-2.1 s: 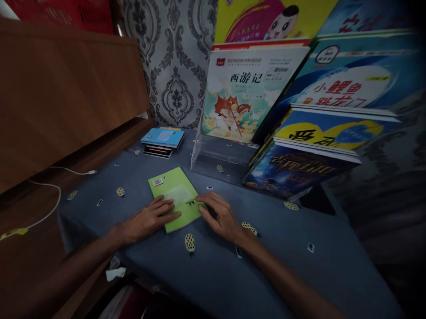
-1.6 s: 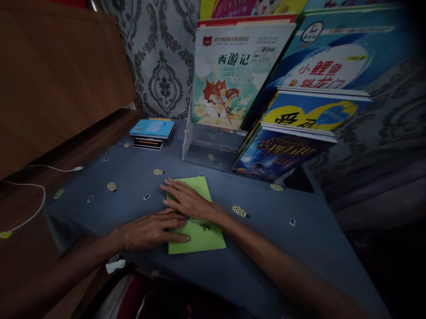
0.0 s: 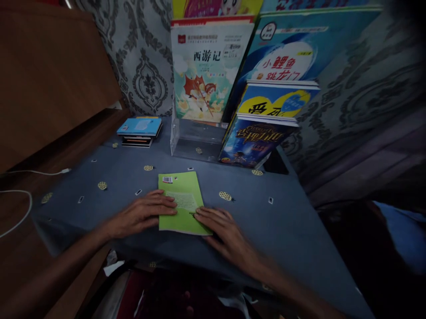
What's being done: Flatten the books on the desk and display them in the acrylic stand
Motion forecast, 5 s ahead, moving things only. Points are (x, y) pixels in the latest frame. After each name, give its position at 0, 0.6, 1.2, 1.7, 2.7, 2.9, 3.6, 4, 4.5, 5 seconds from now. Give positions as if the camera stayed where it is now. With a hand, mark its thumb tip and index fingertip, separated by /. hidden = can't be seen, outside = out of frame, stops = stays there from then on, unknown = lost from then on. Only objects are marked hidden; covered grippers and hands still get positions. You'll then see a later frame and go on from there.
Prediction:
green paperback with a boy playing guitar on the cover: (182, 202) (196, 164) (190, 189) (190, 191) (188, 190) (187, 190) (178, 189) (178, 190) (181, 191) (176, 192)
left hand: (163, 220)/(178, 213) (174, 132)/(178, 145) (172, 166)/(176, 161) (174, 171)/(178, 169) (214, 181)/(205, 173) (211, 180)/(205, 173) (203, 183)/(202, 180) (204, 183)/(202, 179) (182, 178)/(182, 171) (202, 193)/(193, 182)
right hand: (203, 234)/(192, 215) (205, 183)/(209, 195) (202, 194)/(208, 193) (209, 197)/(204, 194) (209, 199)/(205, 202) (208, 200)/(205, 203) (213, 194)/(211, 201) (213, 196)/(208, 200) (208, 197)/(200, 187) (210, 179)/(204, 176)

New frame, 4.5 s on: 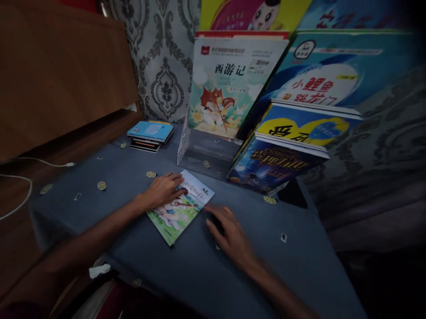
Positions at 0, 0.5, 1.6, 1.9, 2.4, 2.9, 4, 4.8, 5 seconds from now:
green paperback with a boy playing guitar on the cover: (180, 205) (174, 206) (177, 202) (177, 202) (177, 202) (176, 202) (177, 197) stops
left hand: (183, 190)/(184, 183) (202, 212)/(194, 197) (202, 206)/(196, 205) (202, 205)/(196, 204) (202, 204)/(196, 205) (204, 207)/(197, 204) (193, 190)/(191, 181) (193, 187)/(196, 177) (192, 189)/(195, 179)
right hand: (208, 219)/(200, 206) (214, 198)/(207, 192) (224, 190)/(216, 186) (226, 190)/(218, 186) (226, 190)/(218, 187) (213, 200)/(207, 196) (199, 188)/(200, 182) (199, 188)/(199, 178) (199, 189)/(198, 179)

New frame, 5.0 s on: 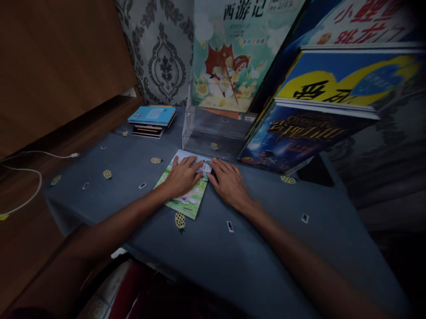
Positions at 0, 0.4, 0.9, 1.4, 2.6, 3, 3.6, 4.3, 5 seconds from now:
green paperback with a boy playing guitar on the cover: (182, 182) (184, 183) (184, 182) (183, 177) (185, 176) stops
left hand: (201, 173)/(203, 163) (168, 155)/(170, 149) (109, 154)/(107, 149) (109, 154)/(109, 151) (190, 210)/(198, 195) (188, 205)/(196, 198) (189, 210)/(196, 199) (206, 172)/(213, 165) (208, 166)/(214, 159)
right hand: (208, 173)/(206, 163) (208, 174)/(207, 163) (175, 217)/(171, 195) (179, 208)/(175, 190) (212, 174)/(203, 167) (206, 196)/(192, 187) (205, 202)/(192, 198) (193, 221)/(186, 220) (193, 215)/(188, 215)

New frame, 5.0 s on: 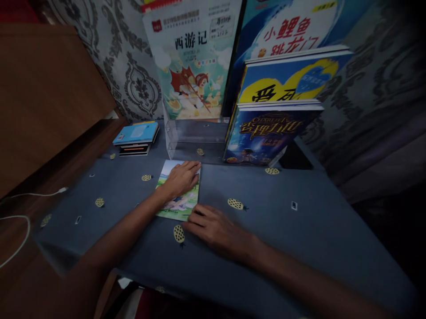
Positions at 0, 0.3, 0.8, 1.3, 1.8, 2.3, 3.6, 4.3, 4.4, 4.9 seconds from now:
left hand: (196, 175)/(200, 166) (195, 173)/(199, 165) (195, 175)/(198, 167) (168, 172)/(170, 164) (168, 172)/(171, 164) (168, 172)/(171, 165) (166, 172)/(169, 164) (159, 168)/(158, 160) (159, 169)/(157, 163) (166, 185)/(163, 183)
right hand: (188, 229)/(184, 229) (189, 228)/(189, 230) (190, 227)/(190, 231) (190, 222)/(184, 226) (184, 181)/(185, 165) (185, 211)/(184, 182) (183, 227)/(173, 205) (187, 221)/(179, 200) stops

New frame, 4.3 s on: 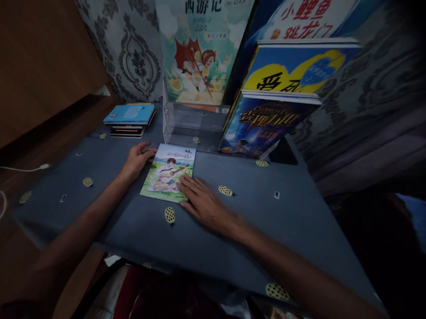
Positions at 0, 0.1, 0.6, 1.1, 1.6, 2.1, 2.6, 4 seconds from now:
green paperback with a boy playing guitar on the cover: (170, 173) (170, 173) (170, 171) (171, 167) (181, 153) (168, 178) (169, 175) (170, 172)
left hand: (155, 151)/(153, 143) (154, 152)/(152, 145) (162, 167)/(158, 166) (155, 164)/(161, 159) (162, 160)/(164, 155) (157, 169)/(158, 170) (152, 165)/(164, 166) (184, 164)/(194, 160)
right hand: (180, 203)/(174, 184) (179, 204)/(174, 183) (181, 205)/(173, 185) (186, 194)/(187, 176) (209, 174)/(207, 175) (194, 170)/(188, 175) (177, 171)/(168, 169) (191, 164)/(191, 145)

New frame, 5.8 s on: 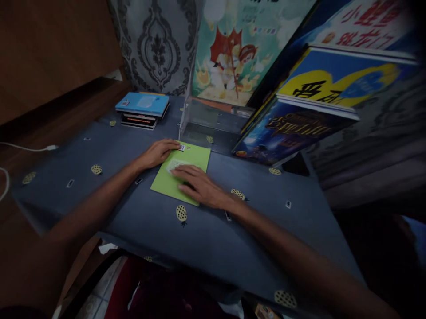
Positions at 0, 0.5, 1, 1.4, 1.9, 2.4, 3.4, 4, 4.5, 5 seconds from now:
green paperback with a boy playing guitar on the cover: (182, 172) (181, 170) (181, 169) (183, 168) (184, 170) (185, 171) (182, 221) (188, 278) (211, 176) (204, 177)
left hand: (171, 149)/(182, 148) (174, 149)/(182, 148) (201, 153)/(210, 153) (197, 158)/(209, 157) (190, 201)/(207, 204) (193, 208)/(205, 206) (158, 252)/(176, 222) (148, 317)/(173, 274) (191, 148)/(200, 158) (195, 159)/(191, 156)
right hand: (178, 185)/(168, 172) (206, 161)/(201, 153) (209, 160)/(202, 156) (210, 159)/(203, 158) (208, 160)/(203, 158) (200, 189)/(192, 183) (196, 280)/(191, 244) (228, 295)/(212, 272) (227, 197)/(217, 193) (223, 182)/(216, 190)

